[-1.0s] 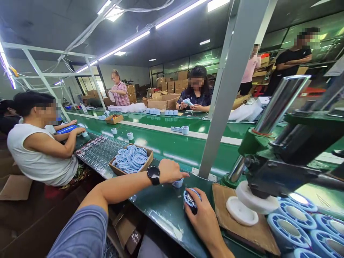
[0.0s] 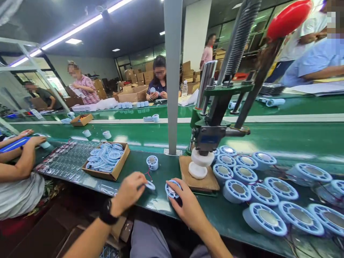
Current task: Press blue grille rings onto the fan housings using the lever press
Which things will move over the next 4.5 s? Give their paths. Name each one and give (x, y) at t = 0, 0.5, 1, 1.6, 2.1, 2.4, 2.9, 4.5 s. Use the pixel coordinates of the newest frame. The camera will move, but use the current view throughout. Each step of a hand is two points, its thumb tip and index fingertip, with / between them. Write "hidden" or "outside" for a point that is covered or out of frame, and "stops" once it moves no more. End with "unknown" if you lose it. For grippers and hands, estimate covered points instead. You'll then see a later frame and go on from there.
blue fan housing with wires: (173, 189) (182, 196) (182, 196) (182, 197) (182, 197) (184, 166) (198, 164) (199, 162)
blue grille ring: (149, 185) (159, 197) (167, 190) (181, 194) (182, 195) (184, 164) (198, 161) (199, 159)
press lever with red knob: (262, 72) (262, 72) (262, 72) (262, 72) (262, 72) (262, 72) (277, 71) (260, 76)
left hand: (141, 179)/(145, 180) (160, 204)/(159, 185) (169, 198)/(162, 172) (179, 204)/(179, 176) (183, 204)/(180, 184) (187, 173)/(183, 159) (204, 167)/(197, 154) unknown
right hand: (172, 194)/(165, 180) (180, 203)/(174, 188) (180, 202)/(182, 182) (183, 204)/(194, 180) (195, 202)/(186, 175) outside outside (190, 160)/(214, 146)

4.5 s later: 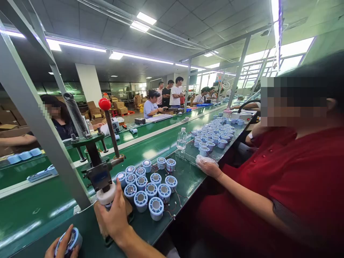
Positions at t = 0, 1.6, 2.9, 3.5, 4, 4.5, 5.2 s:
blue fan housing with wires: hidden (69, 249) (77, 253) outside outside outside outside
right hand: (101, 207)/(115, 179) outside outside outside outside outside/(87, 257) outside/(93, 246)

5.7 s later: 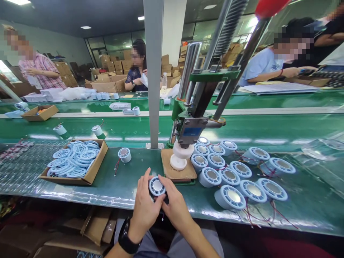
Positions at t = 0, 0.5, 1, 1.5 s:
blue fan housing with wires: (157, 188) (150, 178) (172, 156) (172, 155)
blue grille ring: (157, 186) (150, 176) hidden hidden
press lever with red knob: (242, 63) (218, 75) (212, 78) (248, 150)
left hand: (158, 193)/(150, 169) (162, 181)/(155, 170) (192, 158)/(181, 151) (189, 160)/(174, 140)
right hand: (163, 196)/(155, 176) outside outside unknown

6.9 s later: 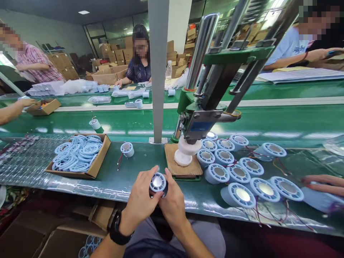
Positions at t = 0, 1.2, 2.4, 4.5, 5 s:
blue fan housing with wires: (158, 185) (176, 151) (184, 151) (337, 185) (333, 194)
blue grille ring: (157, 182) (176, 149) hidden (341, 184) (342, 192)
press lever with red knob: (259, 57) (231, 68) (335, 113) (264, 47) (264, 47)
left hand: (157, 190)/(158, 168) (190, 153)/(180, 142) (191, 160)/(185, 142) unknown
right hand: (158, 185)/(167, 168) outside unknown

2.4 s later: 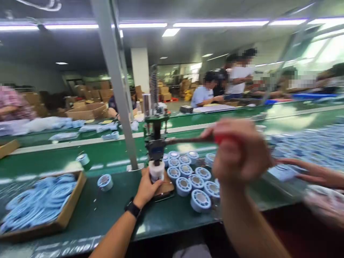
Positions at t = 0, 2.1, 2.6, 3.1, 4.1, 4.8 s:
blue fan housing with wires: (157, 174) (245, 177) (246, 184) (246, 184) (246, 184) hidden
blue fan housing with wires: (105, 182) (105, 182) (105, 182) (135, 202) (141, 219) (135, 218)
blue grille ring: hidden hidden hidden (102, 201) (117, 214) (133, 214)
press lever with red knob: (193, 140) (172, 111) stops
right hand: (221, 137)/(205, 133) (248, 178)/(248, 170) (122, 204)/(121, 186) (135, 208)/(127, 202) (134, 226)/(140, 207) (137, 220)/(139, 196)

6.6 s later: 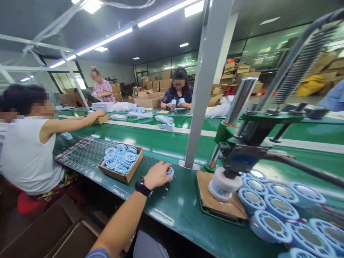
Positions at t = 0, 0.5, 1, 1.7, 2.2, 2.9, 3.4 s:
blue fan housing with wires: (169, 173) (183, 180) (183, 180) (183, 180) (183, 180) (186, 208) (185, 206)
blue grille ring: hidden hidden (151, 168) (170, 193) (170, 194) (187, 204) (185, 203)
left hand: (170, 178)/(171, 165) (131, 159)/(130, 157) (153, 173)/(149, 172) (170, 199)/(173, 187) (170, 200)/(172, 188) (186, 212)/(186, 187) (185, 212)/(182, 186)

